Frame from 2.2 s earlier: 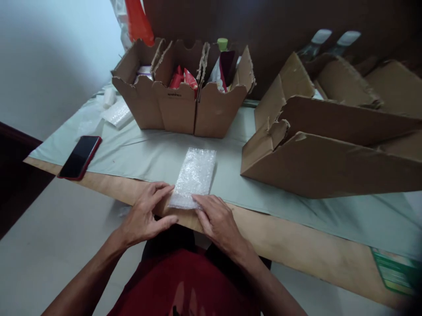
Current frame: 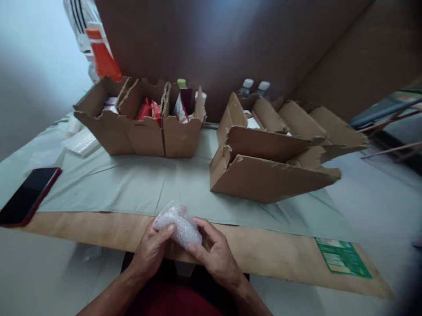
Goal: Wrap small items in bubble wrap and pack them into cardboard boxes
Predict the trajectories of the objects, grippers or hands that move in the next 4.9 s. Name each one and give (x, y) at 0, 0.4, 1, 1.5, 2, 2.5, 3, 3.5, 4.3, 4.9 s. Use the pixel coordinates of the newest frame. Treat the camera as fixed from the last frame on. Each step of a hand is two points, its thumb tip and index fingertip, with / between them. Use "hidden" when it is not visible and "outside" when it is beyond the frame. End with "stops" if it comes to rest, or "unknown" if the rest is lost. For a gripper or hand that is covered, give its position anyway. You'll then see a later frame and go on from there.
bubble wrap sheet: (178, 226) (281, 202) (244, 155) (241, 152) (243, 150) (211, 150) (194, 158) (213, 151) (229, 137) (221, 121)
cardboard box with orange snack packet: (270, 169) (270, 169) (276, 184) (273, 180) (262, 174) (236, 168) (225, 177) (234, 183) (240, 164) (225, 140)
left hand: (177, 222)/(182, 210) (225, 194)/(229, 154) (239, 177)/(253, 177) (236, 176)/(252, 168) (238, 179)/(227, 148) (212, 198)/(194, 162) (191, 196)/(175, 162) (192, 172)/(196, 153) (228, 200)/(216, 166) (200, 169)/(197, 158)
right hand: (186, 243)/(183, 220) (299, 217)/(293, 203) (260, 153)/(255, 155) (247, 151)/(236, 145) (310, 189)/(310, 178) (287, 200)/(291, 180) (258, 203)/(269, 182) (265, 212)/(262, 182) (246, 197)/(252, 188) (232, 173)/(233, 175)

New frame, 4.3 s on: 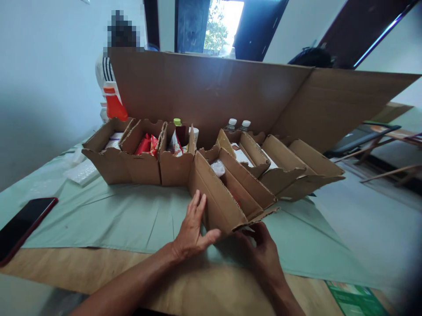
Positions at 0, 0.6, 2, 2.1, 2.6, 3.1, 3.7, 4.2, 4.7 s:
bubble wrap sheet: (217, 168) (210, 153) (208, 143) stops
cardboard box with orange snack packet: (229, 193) (213, 170) (206, 148) stops
cardboard box with white and red pouch: (177, 155) (177, 155) (177, 169) (178, 190) (210, 232) (204, 225) (232, 192) (224, 192) (224, 192)
bubble wrap sheet: (82, 172) (82, 172) (82, 172) (82, 172) (82, 172) (82, 172) (82, 172) (78, 169) (66, 193)
left hand: (218, 233)/(205, 196) (191, 199)/(189, 187) (149, 217)/(150, 204) (138, 226)/(138, 211) (163, 258)/(154, 226) (163, 253)/(156, 227) (174, 251)/(178, 219) (77, 179)/(75, 182) (81, 207)/(81, 212)
right hand: (237, 230)/(243, 218) (223, 202)/(224, 204) (183, 187)/(181, 187) (196, 216)/(189, 216) (253, 281)/(257, 242) (223, 260)/(224, 237) (238, 237)/(239, 228) unknown

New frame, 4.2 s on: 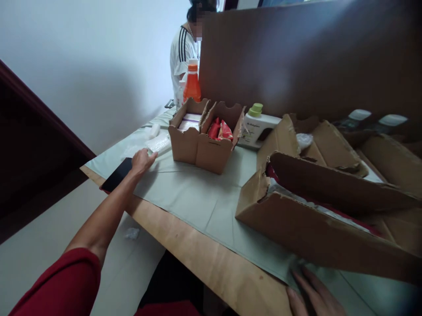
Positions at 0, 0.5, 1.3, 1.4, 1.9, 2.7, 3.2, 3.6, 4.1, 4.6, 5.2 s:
bubble wrap sheet: (158, 145) (155, 164) (219, 247) (215, 244) (212, 249) (228, 254) (219, 250) (220, 230) (215, 221) (215, 219) (213, 227)
left hand: (156, 153)/(154, 155) (162, 178)/(161, 182) (201, 252)/(206, 242) (184, 238)/(188, 228) (163, 223)/(166, 208) (204, 192)/(211, 178) (195, 291)/(217, 287) (198, 250)/(203, 257) (193, 232)/(196, 215) (194, 229)/(201, 214) (197, 243)/(202, 231)

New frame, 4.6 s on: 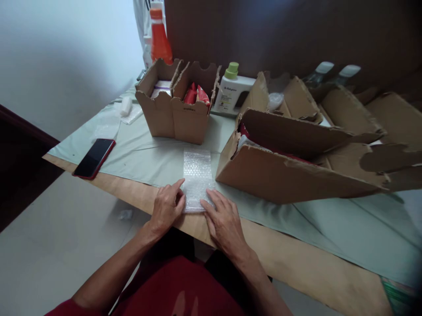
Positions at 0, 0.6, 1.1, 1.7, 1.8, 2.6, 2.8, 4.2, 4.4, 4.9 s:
cardboard box with white and red pouch: (297, 161) (297, 161) (297, 161) (297, 161) (297, 161) (297, 161) (297, 161) (309, 160) (318, 161) (289, 163)
bubble wrap sheet: (197, 182) (195, 187) (196, 197) (201, 207) (195, 213) (310, 235) hidden (271, 149) (279, 147) (281, 146)
left hand: (181, 195)/(185, 180) (183, 205)/(187, 195) (183, 211)/(188, 199) (178, 213)/(179, 202) (189, 220)/(190, 208) (227, 198)/(242, 167) (265, 163)/(283, 136) (271, 162)/(268, 154) (267, 160)/(277, 137) (250, 181)/(237, 152)
right hand: (209, 210)/(199, 202) (210, 205)/(206, 196) (204, 213)/(197, 206) (209, 211)/(204, 204) (206, 216)/(200, 210) (313, 243)/(311, 235) unknown

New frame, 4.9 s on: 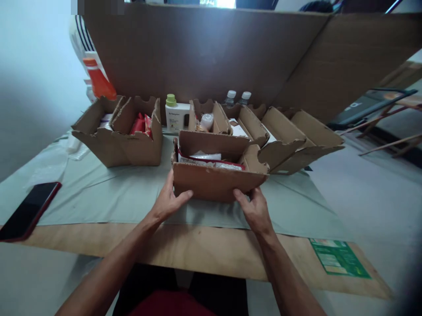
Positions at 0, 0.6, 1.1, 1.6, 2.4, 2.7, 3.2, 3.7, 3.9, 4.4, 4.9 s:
cardboard box with white and red pouch: (216, 169) (224, 186) (175, 184) (156, 178) (158, 164) (168, 145) (161, 129) stops
bubble wrap sheet: (206, 157) (205, 169) (166, 176) (152, 172) (155, 163) (165, 139) (165, 125) stops
cardboard box with red snack bag: (138, 133) (138, 133) (138, 133) (138, 133) (138, 133) (138, 133) (138, 133) (138, 133) (135, 135) (187, 194) (192, 168)
left hand: (192, 191)/(181, 167) (178, 215)/(170, 184) (160, 225)/(138, 193) unknown
right hand: (235, 190)/(237, 183) (242, 217)/(236, 201) (217, 191)/(213, 173) (193, 165)/(197, 149) (190, 165)/(187, 157) (198, 163)/(191, 163) (186, 167)/(182, 170) (146, 150)/(143, 129) (141, 141)/(137, 144) (232, 197)/(235, 181) (206, 196)/(213, 194)

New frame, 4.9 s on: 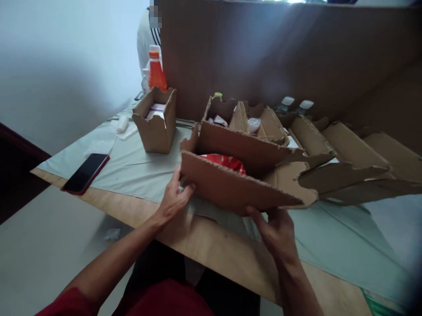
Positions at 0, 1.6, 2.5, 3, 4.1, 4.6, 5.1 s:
bubble wrap sheet: (101, 146) hidden (210, 215) (217, 218) (207, 224) (205, 224) (200, 234)
right hand: (249, 204)/(254, 204) (222, 221)/(232, 201) (243, 215)/(239, 208) (247, 235)/(239, 228) (227, 239)/(218, 227) (244, 227)/(238, 217) (222, 245)/(220, 228)

